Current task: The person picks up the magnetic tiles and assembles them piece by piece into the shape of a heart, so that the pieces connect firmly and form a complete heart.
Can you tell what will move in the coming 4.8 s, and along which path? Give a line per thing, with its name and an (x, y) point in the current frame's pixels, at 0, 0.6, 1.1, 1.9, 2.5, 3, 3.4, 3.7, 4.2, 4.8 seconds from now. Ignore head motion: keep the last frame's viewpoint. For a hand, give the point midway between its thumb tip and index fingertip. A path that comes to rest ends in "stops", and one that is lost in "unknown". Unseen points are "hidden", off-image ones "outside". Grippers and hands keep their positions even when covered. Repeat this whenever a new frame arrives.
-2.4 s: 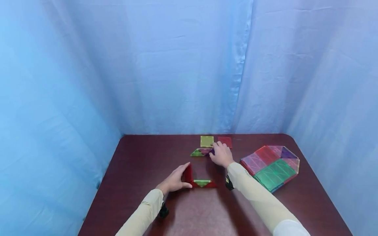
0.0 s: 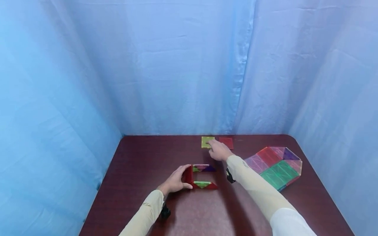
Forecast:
small red and green tile assembly: (199, 183) (198, 183) (199, 183) (199, 183) (197, 184) (199, 184) (188, 183) stops
purple and green trapezoid tile panel: (204, 168) (204, 168) (204, 168) (204, 168) hidden hidden hidden hidden (193, 168) (194, 167)
yellow square magnetic tile: (208, 142) (210, 148) (210, 153) (203, 152) (201, 174) (201, 174) (187, 173) (182, 172) stops
left hand: (195, 174) (195, 175) (194, 175) (195, 174) (197, 173) (198, 172) (189, 171) stops
right hand: (211, 146) (216, 156) (214, 156) (206, 156) (203, 175) (203, 175) (190, 173) (188, 164) (220, 149) (222, 150)

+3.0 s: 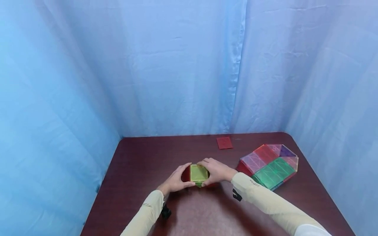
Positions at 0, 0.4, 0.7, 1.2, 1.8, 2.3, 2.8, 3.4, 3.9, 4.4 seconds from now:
small red and green tile assembly: (197, 183) (186, 183) (183, 182) (185, 182) (186, 182) (186, 182) (186, 182) (187, 182) (191, 180) (192, 180)
yellow square magnetic tile: (199, 173) (186, 172) (181, 172) (181, 172) (182, 172) (182, 171) (183, 171) (183, 172) (186, 173) (188, 172)
red square magnetic tile: (224, 143) (224, 143) (224, 143) (224, 143) (220, 148) (210, 157) (198, 168) (196, 173) stops
left hand: (196, 171) (187, 170) (184, 170) (184, 170) (184, 170) (185, 170) (185, 170) (186, 170) (197, 174) (198, 174)
right hand: (202, 174) (189, 173) (186, 163) (218, 148) (220, 149) (214, 156) (201, 166) (196, 171) (222, 147) (295, 151)

